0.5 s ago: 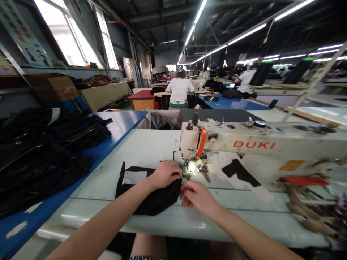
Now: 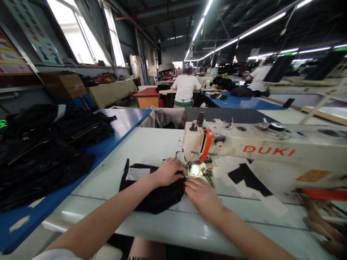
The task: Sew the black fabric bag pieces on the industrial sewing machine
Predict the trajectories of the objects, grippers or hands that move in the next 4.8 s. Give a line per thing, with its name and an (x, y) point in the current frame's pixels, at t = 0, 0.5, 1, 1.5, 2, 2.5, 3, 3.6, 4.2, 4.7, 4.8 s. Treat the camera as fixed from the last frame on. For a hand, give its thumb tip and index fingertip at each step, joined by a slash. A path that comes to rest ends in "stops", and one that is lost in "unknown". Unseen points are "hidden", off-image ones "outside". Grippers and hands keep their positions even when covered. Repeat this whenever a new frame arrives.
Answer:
black fabric bag with white label: (155, 189) (159, 185) (165, 176) (166, 175) (166, 175) (163, 176) stops
left hand: (183, 176)/(185, 176) (185, 171)/(182, 168) (188, 163)/(189, 159) (188, 163)/(191, 157) (180, 158)/(185, 155) (180, 170)/(183, 168) (178, 169)/(183, 169) (182, 170)/(185, 171) (188, 175)/(189, 174) (191, 175)/(190, 176) (191, 175)/(190, 176)
right hand: (186, 190)/(183, 192) (190, 187)/(188, 190) (195, 179)/(192, 182) (194, 179)/(192, 181) (193, 182)/(190, 182) (197, 182)/(189, 181) (197, 185)/(188, 182) (198, 185)/(190, 184) (197, 187)/(188, 185) stops

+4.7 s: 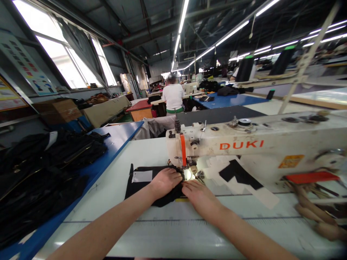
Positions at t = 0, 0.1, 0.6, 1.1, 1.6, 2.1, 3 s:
left hand: (181, 181)/(182, 182) (181, 181)/(182, 182) (181, 180)/(179, 182) (181, 181)/(181, 182) (180, 184)/(184, 182) (183, 193)/(184, 183) (182, 185)/(183, 176)
right hand: (188, 193)/(181, 193) (187, 192)/(181, 193) (188, 193)/(182, 193) (189, 198)/(181, 197) (190, 201)/(180, 199) (190, 184)/(184, 184) (188, 182)/(187, 186)

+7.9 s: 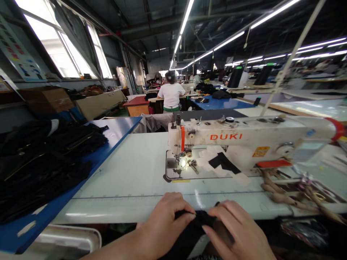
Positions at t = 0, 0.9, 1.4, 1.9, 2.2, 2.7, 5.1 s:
black fabric bag with white label: (196, 235) (191, 233) (181, 231) (135, 229) (124, 190) (148, 189) (159, 169)
left hand: (193, 214)/(196, 218) (188, 218)/(184, 213) (182, 203)/(180, 205) (150, 195)/(150, 196) (153, 168)/(153, 169) (173, 170)/(173, 169) unknown
right hand: (209, 228)/(210, 222) (213, 215)/(216, 223) (202, 213)/(209, 226) (163, 220)/(170, 227) (150, 185)/(156, 192) (174, 184)/(177, 187) (185, 171)/(181, 174)

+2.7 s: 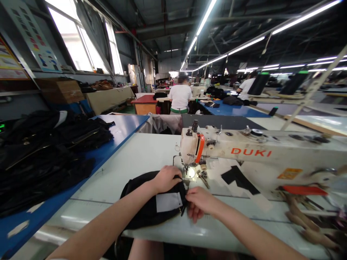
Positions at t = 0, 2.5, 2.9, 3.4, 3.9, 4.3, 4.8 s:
black fabric bag with white label: (152, 200) (165, 177) (161, 178) stops
right hand: (182, 198)/(186, 203) (195, 184)/(190, 186) (197, 189)/(189, 189) (198, 190)/(189, 189) (198, 190)/(189, 189) (197, 190)/(191, 191) (197, 190)/(192, 191)

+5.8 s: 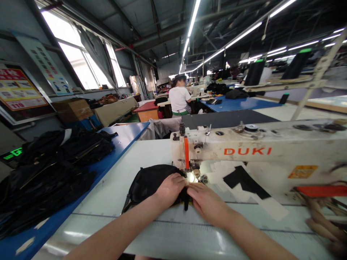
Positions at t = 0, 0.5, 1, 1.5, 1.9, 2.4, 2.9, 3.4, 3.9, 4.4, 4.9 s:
left hand: (187, 187)/(187, 188) (185, 186)/(184, 188) (182, 190)/(187, 185) (183, 193)/(187, 186) (183, 193)/(187, 185) (180, 189)/(187, 183) (180, 189)/(186, 183) (180, 188)/(187, 183) (179, 186)/(187, 183) (183, 188)/(188, 186) (184, 184)/(187, 186)
right hand: (194, 198)/(188, 200) (195, 199)/(190, 201) (195, 199)/(192, 203) (195, 195)/(192, 199) (192, 187)/(187, 186) (192, 187)/(187, 185) (192, 188)/(187, 188) (194, 191)/(187, 191) (195, 193)/(188, 195) stops

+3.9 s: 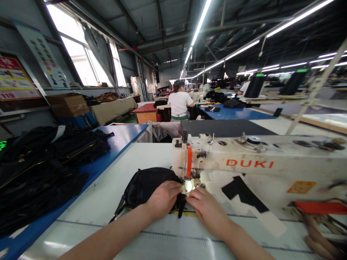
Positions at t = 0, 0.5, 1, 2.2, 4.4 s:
left hand: (177, 194)/(185, 191) (182, 197)/(186, 195) (182, 193)/(186, 195) (182, 204)/(186, 196) (148, 174)/(146, 154)

